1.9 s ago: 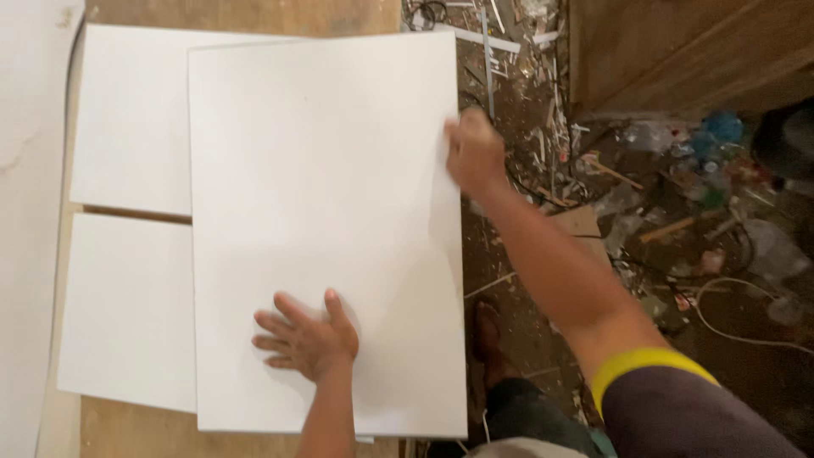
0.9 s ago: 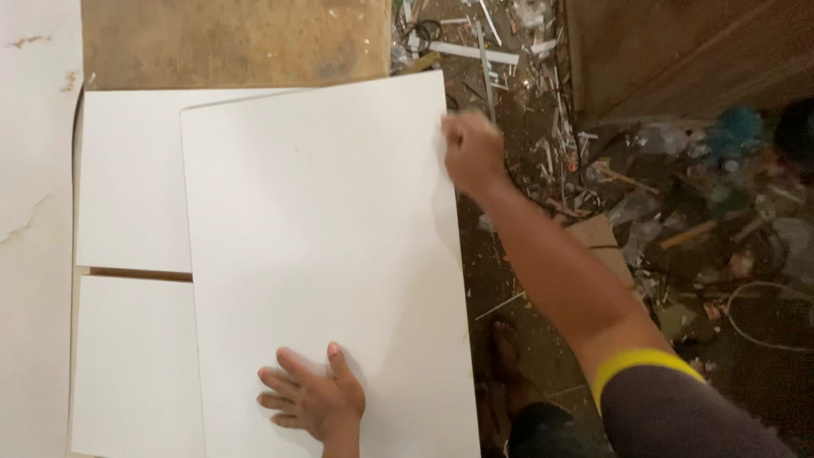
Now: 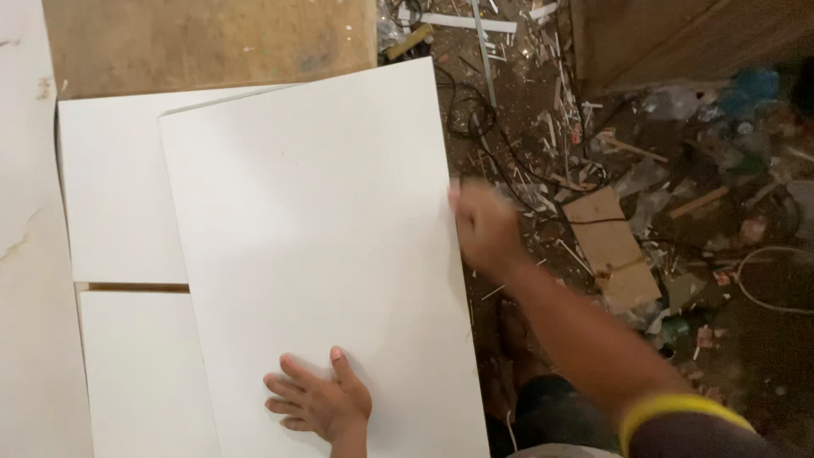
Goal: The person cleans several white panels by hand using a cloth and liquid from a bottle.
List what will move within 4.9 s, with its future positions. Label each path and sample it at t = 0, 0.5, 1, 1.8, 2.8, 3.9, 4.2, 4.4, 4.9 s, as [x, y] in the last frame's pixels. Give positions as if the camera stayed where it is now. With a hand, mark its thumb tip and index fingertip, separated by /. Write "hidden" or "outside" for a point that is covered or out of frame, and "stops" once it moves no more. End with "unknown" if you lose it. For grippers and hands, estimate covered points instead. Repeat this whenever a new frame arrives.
small white cloth: [457, 190] [440, 78] [435, 99] [441, 141] [472, 275] [470, 253] [468, 229] [474, 270] [465, 216]
right hand: [457, 199]/[471, 227] [441, 92]/[429, 83] [436, 107]/[427, 112] [445, 140]/[444, 164] [469, 273]/[466, 272] [473, 255]/[472, 261] [467, 233]/[466, 231] [473, 271]/[473, 271] [464, 217]/[462, 216]

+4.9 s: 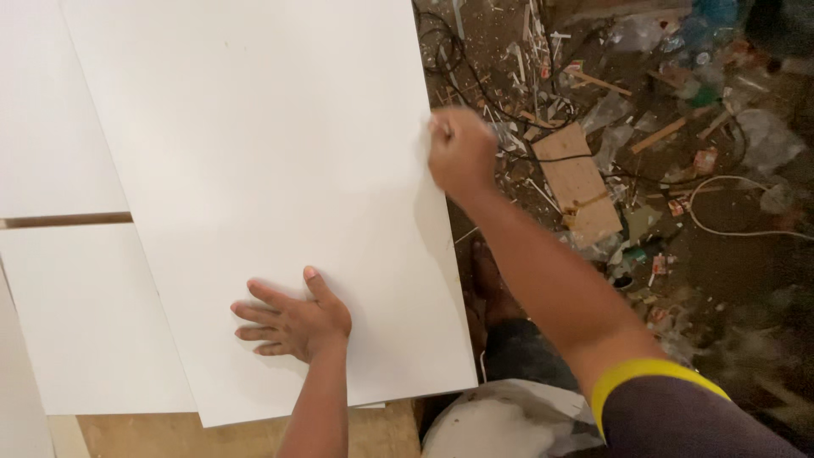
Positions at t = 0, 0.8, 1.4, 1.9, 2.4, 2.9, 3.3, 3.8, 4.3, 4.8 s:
small white cloth: [436, 123] [432, 99] [434, 119] [442, 137] [422, 59] [433, 156] [424, 102] [441, 185] [441, 162] [447, 195]
right hand: [436, 124]/[433, 123] [434, 99]/[428, 104] [437, 116]/[435, 131] [443, 137]/[442, 140] [427, 63]/[423, 81] [440, 162]/[443, 178] [431, 116]/[425, 121] [436, 186]/[435, 194] [444, 162]/[441, 162] [445, 196]/[449, 198]

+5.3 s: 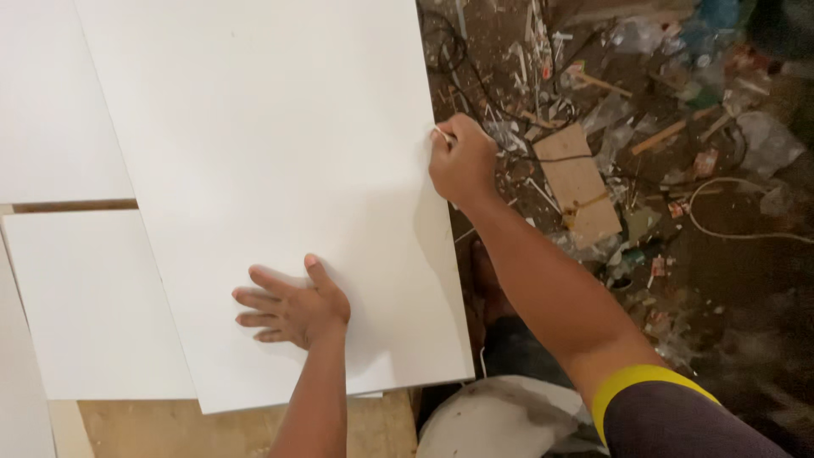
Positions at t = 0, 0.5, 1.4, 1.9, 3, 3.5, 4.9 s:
small white cloth: [440, 134] [435, 108] [403, 143] [467, 247] [481, 382] [478, 326] [476, 335]
right hand: [439, 137]/[440, 142] [434, 107]/[435, 115] [401, 146]/[405, 155] [428, 273]/[419, 276] [484, 386]/[480, 379] [470, 322]/[477, 328] [473, 333]/[477, 338]

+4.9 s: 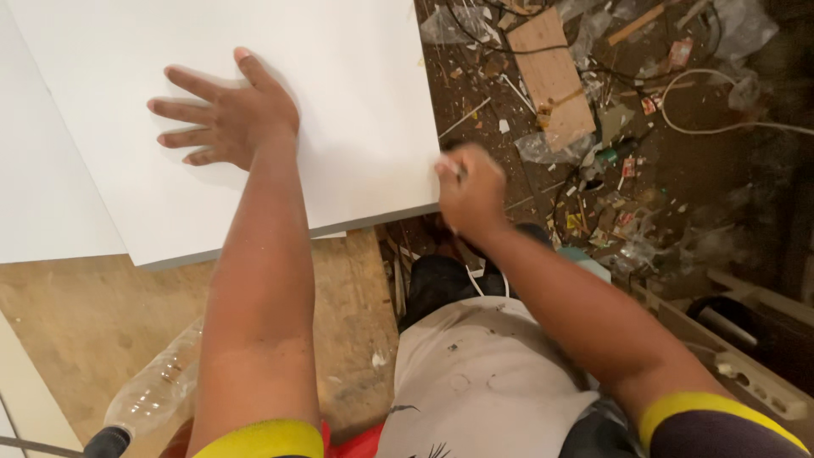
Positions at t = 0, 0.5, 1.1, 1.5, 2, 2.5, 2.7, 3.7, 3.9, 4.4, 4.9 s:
small white cloth: [448, 165] [443, 102] [452, 152] [445, 110] [433, 54] [440, 89] [436, 53] [420, 63] [427, 95] [415, 5] [417, 42]
right hand: [444, 163]/[449, 170] [435, 98]/[449, 111] [444, 148]/[454, 159] [434, 112]/[449, 117] [419, 55]/[436, 61] [433, 89]/[449, 97] [428, 57]/[440, 64] [414, 64]/[419, 68] [421, 96]/[422, 98] [411, 7]/[417, 18] [413, 40]/[419, 50]

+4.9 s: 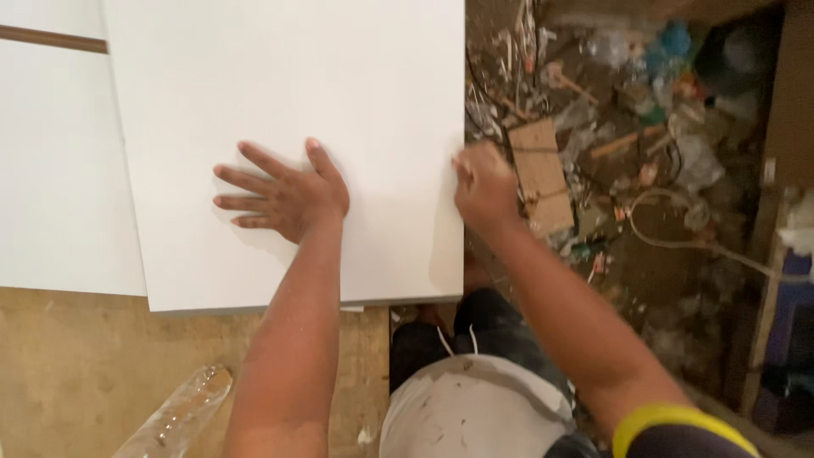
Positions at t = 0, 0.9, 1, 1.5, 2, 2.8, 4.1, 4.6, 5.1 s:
small white cloth: [460, 162] [458, 145] [458, 179] [463, 136] [462, 129] [462, 170] [465, 158] [487, 150] [467, 169]
right hand: [458, 160]/[460, 167] [457, 143]/[456, 151] [454, 178]/[455, 180] [470, 133]/[469, 143] [462, 121]/[463, 127] [454, 166]/[454, 167] [462, 156]/[463, 160] [487, 143]/[484, 121] [454, 164]/[461, 155]

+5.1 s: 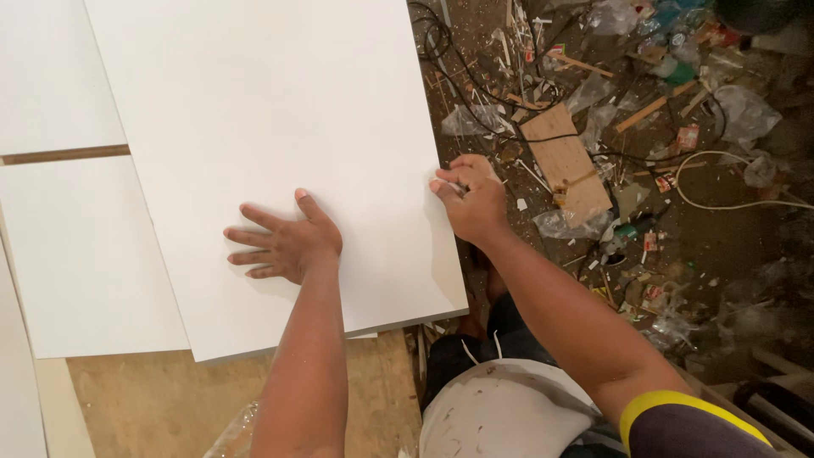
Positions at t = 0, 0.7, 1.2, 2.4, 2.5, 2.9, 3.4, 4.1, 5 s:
small white cloth: [450, 186] [447, 155] [452, 185] hidden hidden [463, 318] [571, 279] [431, 138] [437, 121]
left hand: [300, 195]/[246, 213] [302, 199]/[247, 215] [301, 194]/[245, 212] [300, 199]/[249, 214] [295, 202]/[241, 218] [289, 208]/[235, 224] [544, 187]/[540, 149] [263, 268]/[217, 292] [266, 269]/[217, 293]
right hand: [436, 184]/[441, 174] [437, 152]/[443, 156] [442, 181]/[447, 186] unknown

